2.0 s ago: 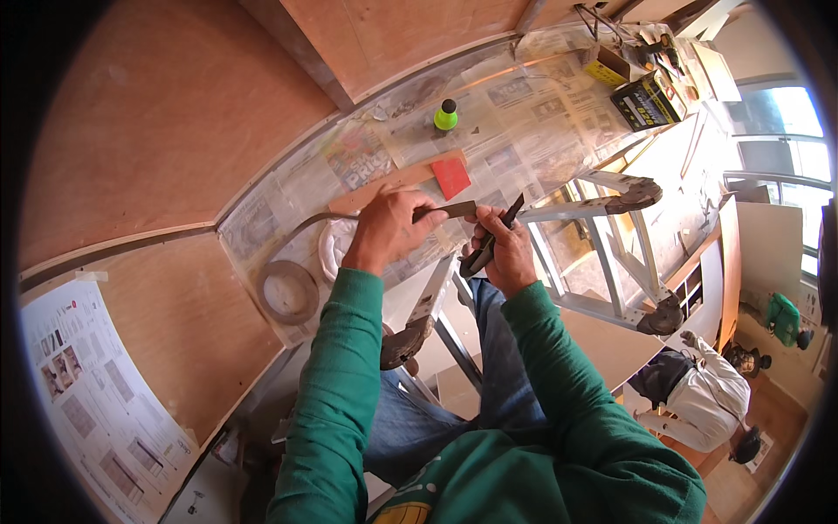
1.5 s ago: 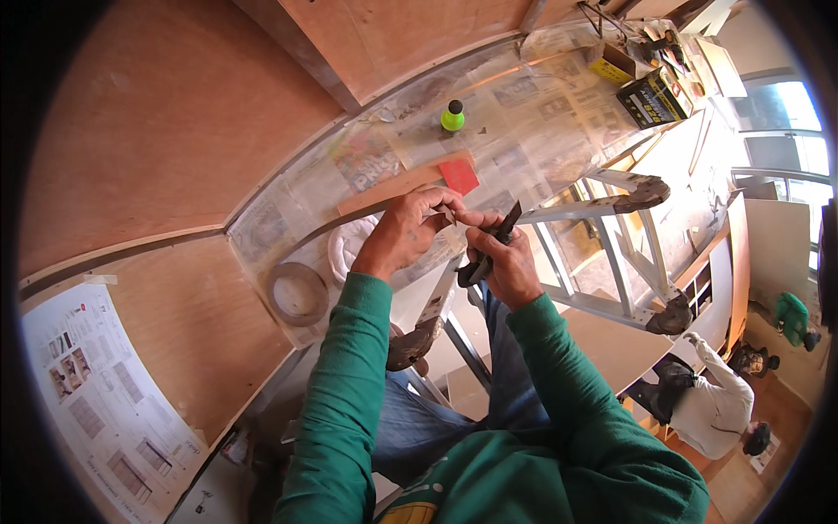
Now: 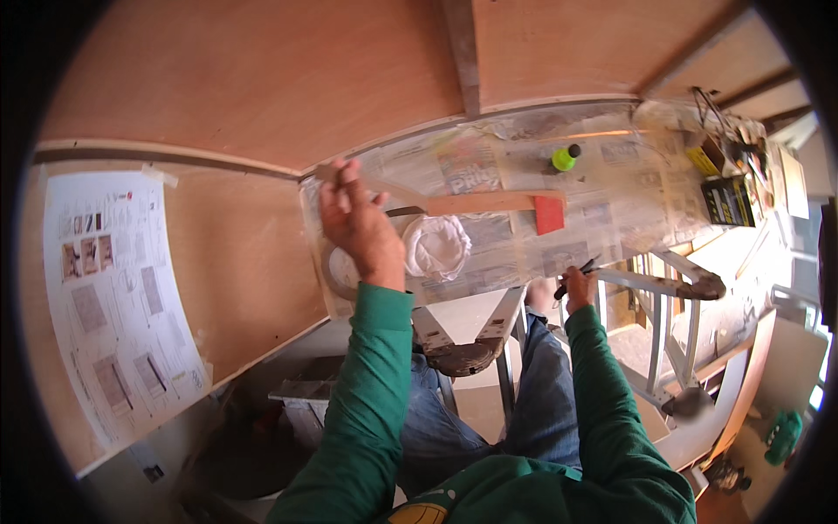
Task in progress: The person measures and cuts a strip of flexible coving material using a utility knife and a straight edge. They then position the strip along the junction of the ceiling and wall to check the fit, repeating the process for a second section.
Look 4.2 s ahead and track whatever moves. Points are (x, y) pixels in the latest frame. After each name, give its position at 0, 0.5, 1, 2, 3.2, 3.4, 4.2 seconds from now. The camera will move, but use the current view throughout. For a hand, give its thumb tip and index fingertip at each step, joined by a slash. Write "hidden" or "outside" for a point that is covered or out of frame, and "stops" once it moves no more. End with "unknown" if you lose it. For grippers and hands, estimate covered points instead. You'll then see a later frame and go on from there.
roll of brown edging strip: (346, 269) (330, 262) (318, 268) (333, 276) (427, 336) (448, 359) (563, 370)
black utility knife: (575, 278) (571, 241) hidden hidden (564, 235) stops
left hand: (352, 167)/(349, 161) (508, 219)/(496, 204) (455, 227)/(449, 214) (353, 253)/(333, 244) (424, 330)/(422, 309) (406, 318)/(408, 313) (603, 363)/(581, 334)
right hand: (570, 268)/(576, 269) (580, 242)/(586, 245) (554, 226)/(560, 206) (381, 256)/(396, 227) (434, 358)/(438, 318) (434, 394)/(421, 350) (699, 310)/(696, 289)

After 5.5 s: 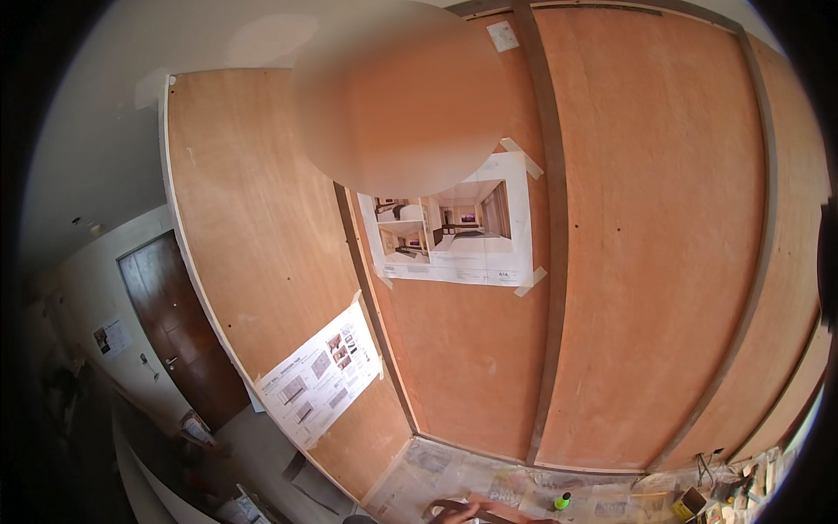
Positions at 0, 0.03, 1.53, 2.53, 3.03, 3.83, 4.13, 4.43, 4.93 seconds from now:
roll of brown edging strip: (465, 511) (465, 511) outside outside outside outside (514, 504) (521, 489) (515, 493)
left hand: (464, 501)/(478, 499) (461, 499)/(475, 498) (291, 455)/(284, 441) (315, 469)/(300, 469) (343, 459)/(333, 459) (399, 453)/(394, 448) (419, 445)/(412, 440) (443, 445)/(441, 442) (439, 438)/(434, 435)
right hand: outside outside outside outside outside outside outside/(503, 522) (498, 506)/(500, 504) (491, 520)/(500, 510)

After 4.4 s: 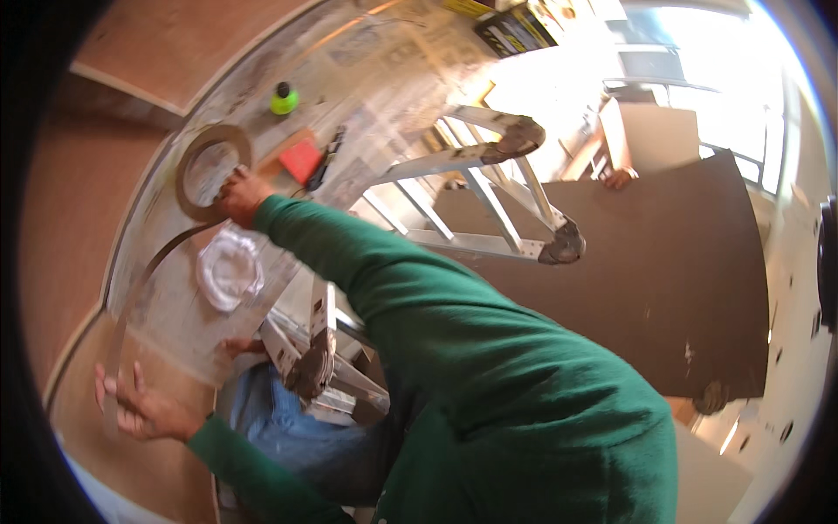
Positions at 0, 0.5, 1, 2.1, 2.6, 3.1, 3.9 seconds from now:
roll of brown edging strip: (213, 172) (216, 181) (148, 271) (186, 210) (195, 203) (190, 206) (201, 168)
left hand: (106, 384)/(101, 369) (95, 365)/(93, 361) (122, 464)/(115, 446) (123, 436)/(131, 430) (138, 461)/(139, 454) (133, 462)/(133, 455) (111, 423)/(114, 416)
right hand: (229, 208)/(226, 203) (248, 220)/(237, 200) (185, 317)/(150, 288) (226, 207)/(234, 179) (238, 199)/(235, 170) (225, 204)/(218, 178) (264, 171)/(266, 155)

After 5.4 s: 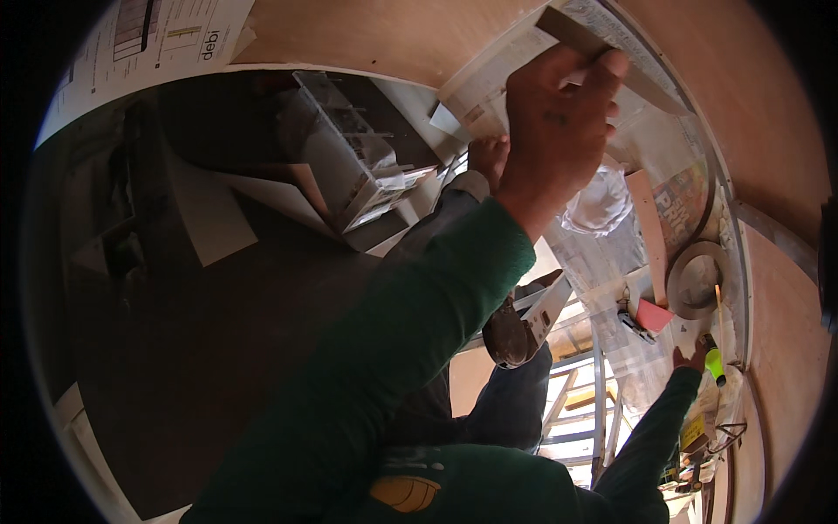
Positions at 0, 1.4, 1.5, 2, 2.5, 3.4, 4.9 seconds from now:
roll of brown edging strip: (697, 279) (724, 287) (724, 289) (724, 314) (698, 305) (693, 302) (717, 312)
lime green bottle with black cap: (715, 364) (715, 364) (715, 364) (715, 364) (715, 364) (712, 389) (719, 379)
left hand: (615, 62)/(608, 70) (585, 35)/(571, 38) (595, 41)/(581, 45) (542, 4)/(530, 5) outside outside outside
right hand: (702, 338)/(698, 335) (696, 227)/(712, 206) (699, 235)/(714, 213) (708, 235)/(709, 233) (718, 316)/(716, 326) (703, 363)/(692, 385) (699, 227)/(720, 224)

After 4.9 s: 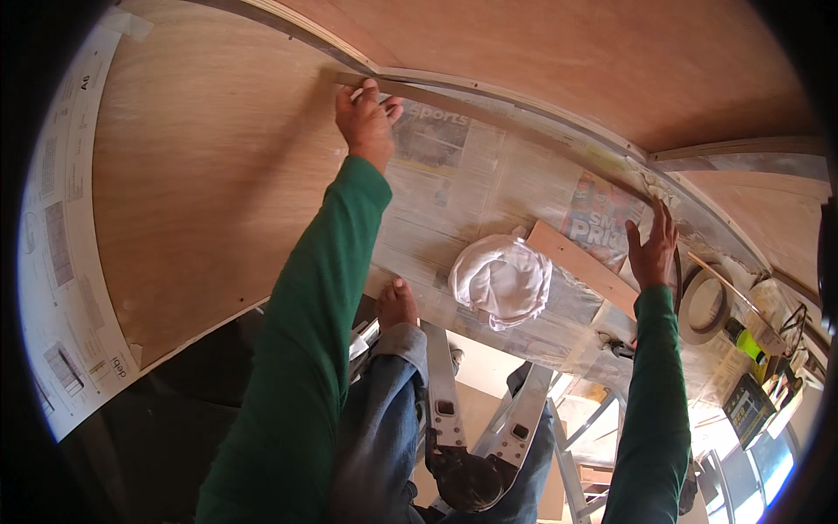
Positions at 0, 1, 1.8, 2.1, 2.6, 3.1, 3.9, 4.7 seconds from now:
roll of brown edging strip: (700, 303) (540, 116) (571, 120) (544, 115) (545, 110) (531, 107) (517, 112) (538, 111)
left hand: (371, 81)/(362, 85) (404, 69)/(401, 76) (399, 63)/(400, 71) (389, 66)/(394, 78) (406, 64)/(410, 76) (395, 70)/(405, 75) (378, 80)/(388, 90) (403, 68)/(398, 72)
right hand: (635, 221)/(654, 199) (673, 194)/(678, 206) (674, 194)/(677, 201) (664, 188)/(669, 202) (662, 192)/(666, 204) (663, 195)/(667, 209) (647, 191)/(651, 202) (661, 197)/(666, 214)

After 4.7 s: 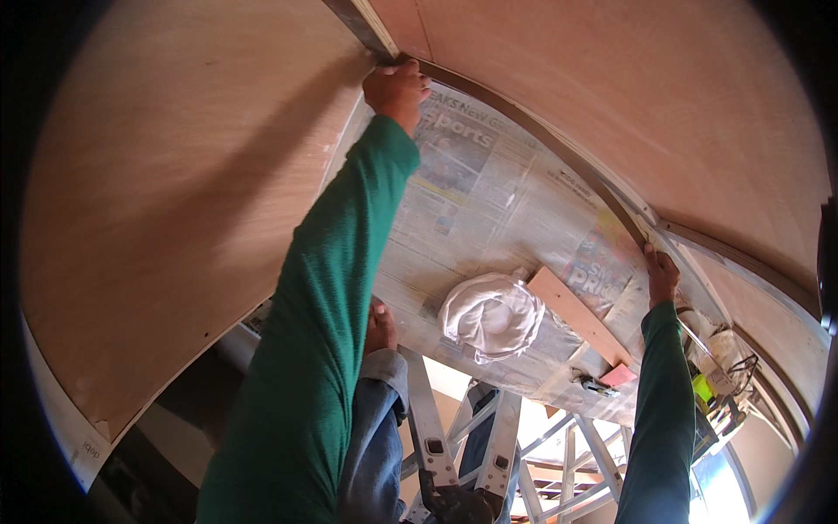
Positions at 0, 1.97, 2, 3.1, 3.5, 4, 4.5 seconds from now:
left hand: (418, 63)/(408, 66) (407, 62)/(405, 76) (406, 63)/(405, 78) (419, 60)/(426, 68) (437, 81)/(429, 77) (414, 57)/(415, 69) (404, 60)/(404, 62)

